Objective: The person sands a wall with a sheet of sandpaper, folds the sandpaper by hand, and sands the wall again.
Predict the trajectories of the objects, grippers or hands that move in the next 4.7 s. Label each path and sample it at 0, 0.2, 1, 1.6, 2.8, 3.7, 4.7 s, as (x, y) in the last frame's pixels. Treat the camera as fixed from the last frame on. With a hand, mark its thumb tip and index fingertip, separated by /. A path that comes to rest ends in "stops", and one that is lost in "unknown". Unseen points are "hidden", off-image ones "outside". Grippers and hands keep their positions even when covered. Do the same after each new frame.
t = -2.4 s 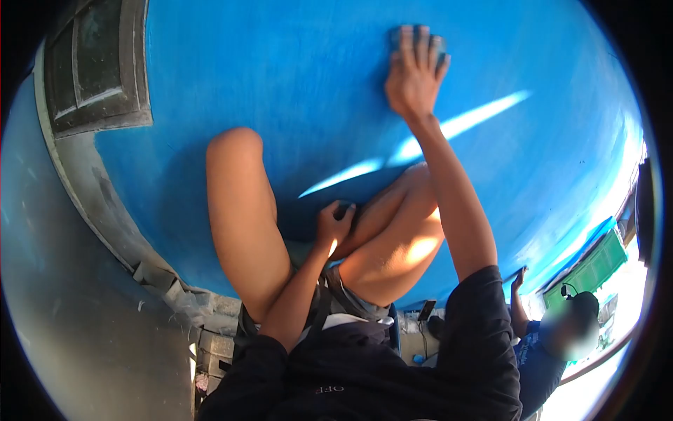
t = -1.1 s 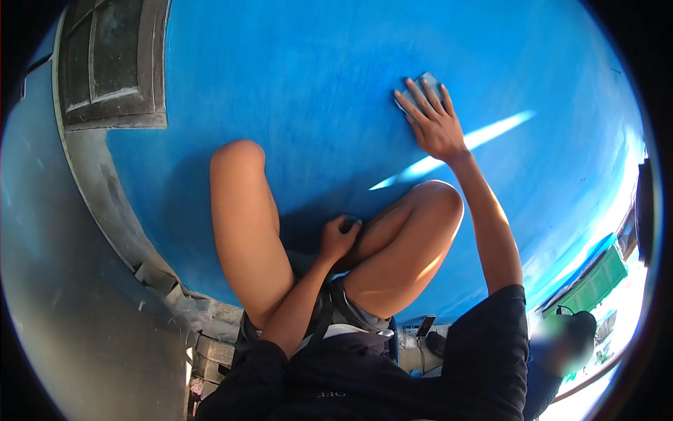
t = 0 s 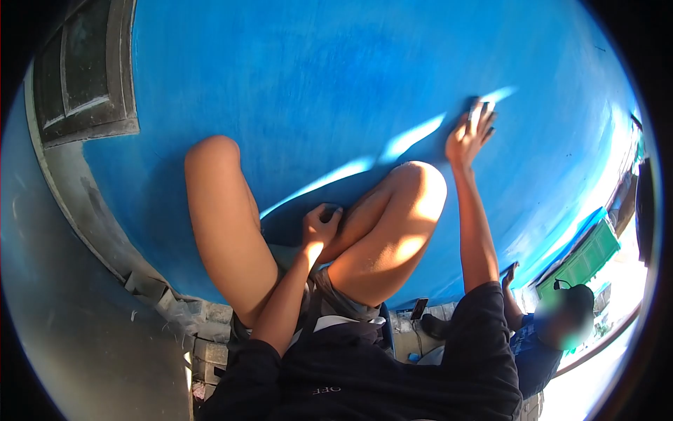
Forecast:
blue-stained sandpaper sheet: (480, 112) (489, 118) (470, 117) (439, 53) (361, 54) (325, 63) (303, 102)
right hand: (464, 116)/(477, 98) (480, 118)/(493, 103) (458, 124)/(467, 103) (420, 56)/(428, 32) (338, 77)/(326, 52) (317, 94)/(294, 78) (307, 120)/(281, 107)

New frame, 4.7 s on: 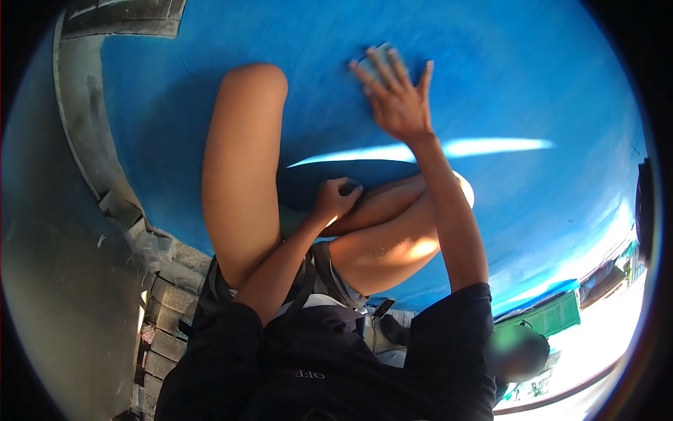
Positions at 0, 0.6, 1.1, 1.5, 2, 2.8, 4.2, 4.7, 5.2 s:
blue-stained sandpaper sheet: (376, 68) (359, 71) (403, 56) (373, 60) (326, 85) (438, 72) (494, 169) (485, 194) (516, 169)
right hand: (371, 88)/(353, 64) (364, 84)/(343, 59) (388, 70)/(382, 41) (356, 77)/(348, 48) (326, 112)/(302, 95) (420, 102)/(403, 80) (476, 167)/(493, 154) (459, 186)/(483, 182) (512, 158)/(528, 164)

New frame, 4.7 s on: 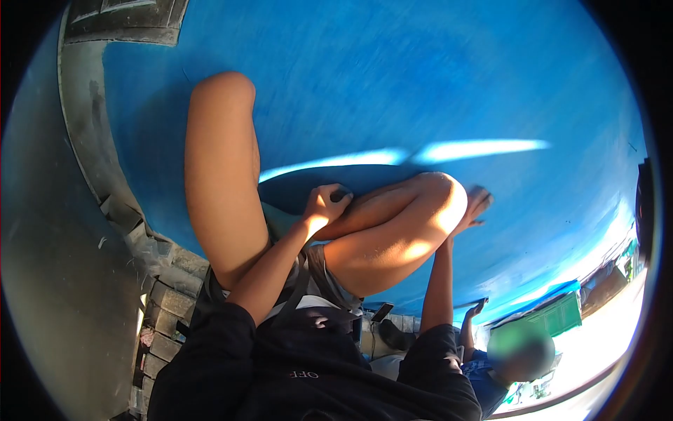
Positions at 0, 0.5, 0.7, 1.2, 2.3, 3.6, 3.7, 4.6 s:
blue-stained sandpaper sheet: (480, 197) (510, 171) (513, 120) (386, 66) (413, 80) (359, 87) (369, 74) (351, 90)
right hand: (453, 189)/(477, 184) (506, 160)/(522, 165) (503, 111)/(524, 107) (379, 86)/(369, 59) (408, 101)/(394, 76) (358, 111)/(341, 87) (366, 97)/(350, 71) (358, 110)/(341, 86)

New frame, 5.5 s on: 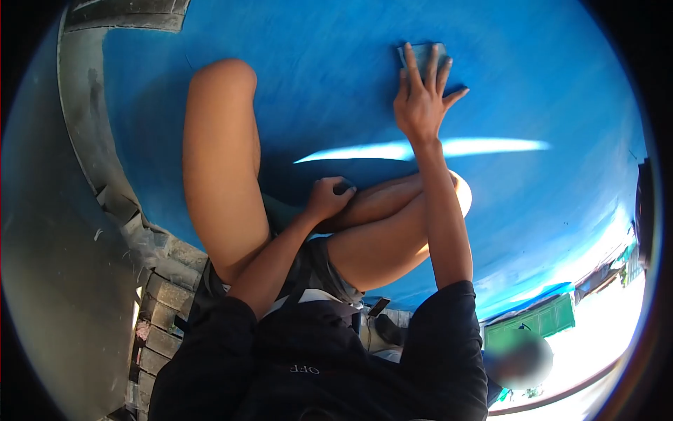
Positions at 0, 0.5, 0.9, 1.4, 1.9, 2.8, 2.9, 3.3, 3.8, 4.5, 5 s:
blue-stained sandpaper sheet: (423, 61) (402, 76) (375, 70) (373, 70) (347, 112) (363, 119) (361, 119) (361, 120) (356, 126) (347, 121) (348, 121)
left hand: (354, 189)/(350, 185) (353, 189)/(350, 184) (353, 187)/(349, 183) (353, 187)/(349, 184) (355, 187)/(352, 185) (345, 138)/(346, 133) (347, 139)/(348, 135) (347, 138)/(346, 138) (352, 139)/(346, 137) (338, 132)/(336, 132) (337, 128)/(337, 134)
right hand: (403, 76)/(402, 49) (389, 96)/(384, 68) (370, 93)/(358, 67) (371, 93)/(356, 63) (370, 109)/(368, 90) (382, 110)/(371, 112) (383, 109)/(373, 111) (379, 111)/(370, 112) (371, 119)/(359, 122) (345, 141)/(347, 123) (348, 142)/(351, 132)

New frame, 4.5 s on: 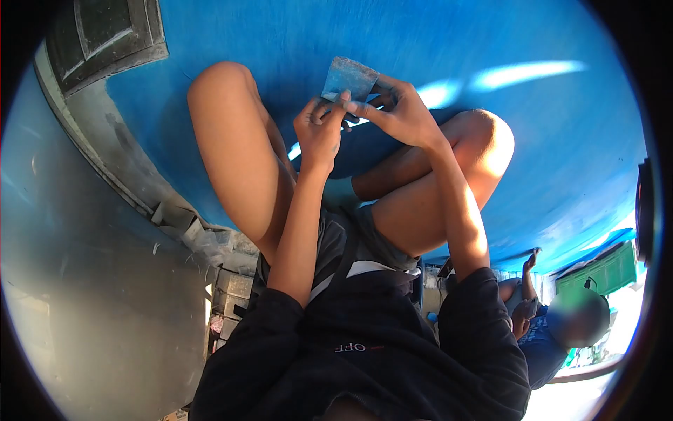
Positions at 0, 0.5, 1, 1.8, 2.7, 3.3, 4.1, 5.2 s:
blue-stained sandpaper sheet: (350, 82) (353, 82) (352, 84) (351, 85) (348, 92) (355, 92) (360, 89) (357, 102)
right hand: (351, 103)/(351, 85) (357, 104)/(360, 92) (360, 102)/(360, 89) (358, 104)/(357, 82) (355, 109)/(353, 91) (364, 98)/(360, 89) (373, 103)/(368, 91) (368, 117)/(356, 94)

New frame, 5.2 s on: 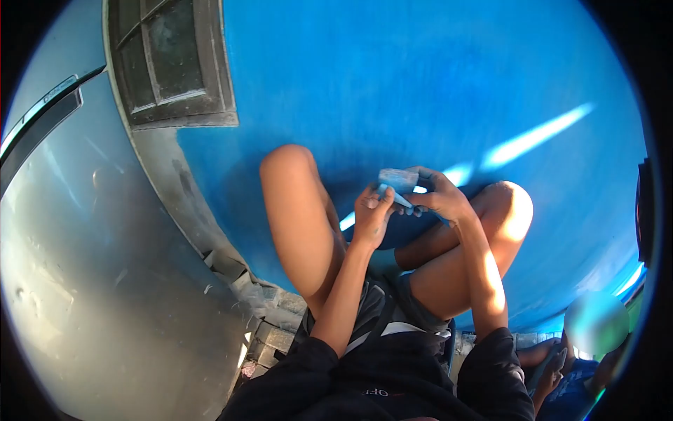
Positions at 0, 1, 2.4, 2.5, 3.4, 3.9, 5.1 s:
blue-stained sandpaper sheet: (397, 185) (384, 178) stops
left hand: (388, 189)/(393, 182) (379, 179)/(383, 180) (374, 178)/(378, 181) (372, 178)/(375, 180) (384, 183)/(376, 171) (386, 183)/(376, 174) (379, 182)/(372, 173)
right hand: (406, 199)/(397, 178) (399, 181)/(403, 170) (394, 198)/(387, 181) (393, 199)/(385, 180) (393, 193)/(391, 175) (394, 193)/(389, 179) (391, 190)/(393, 165)

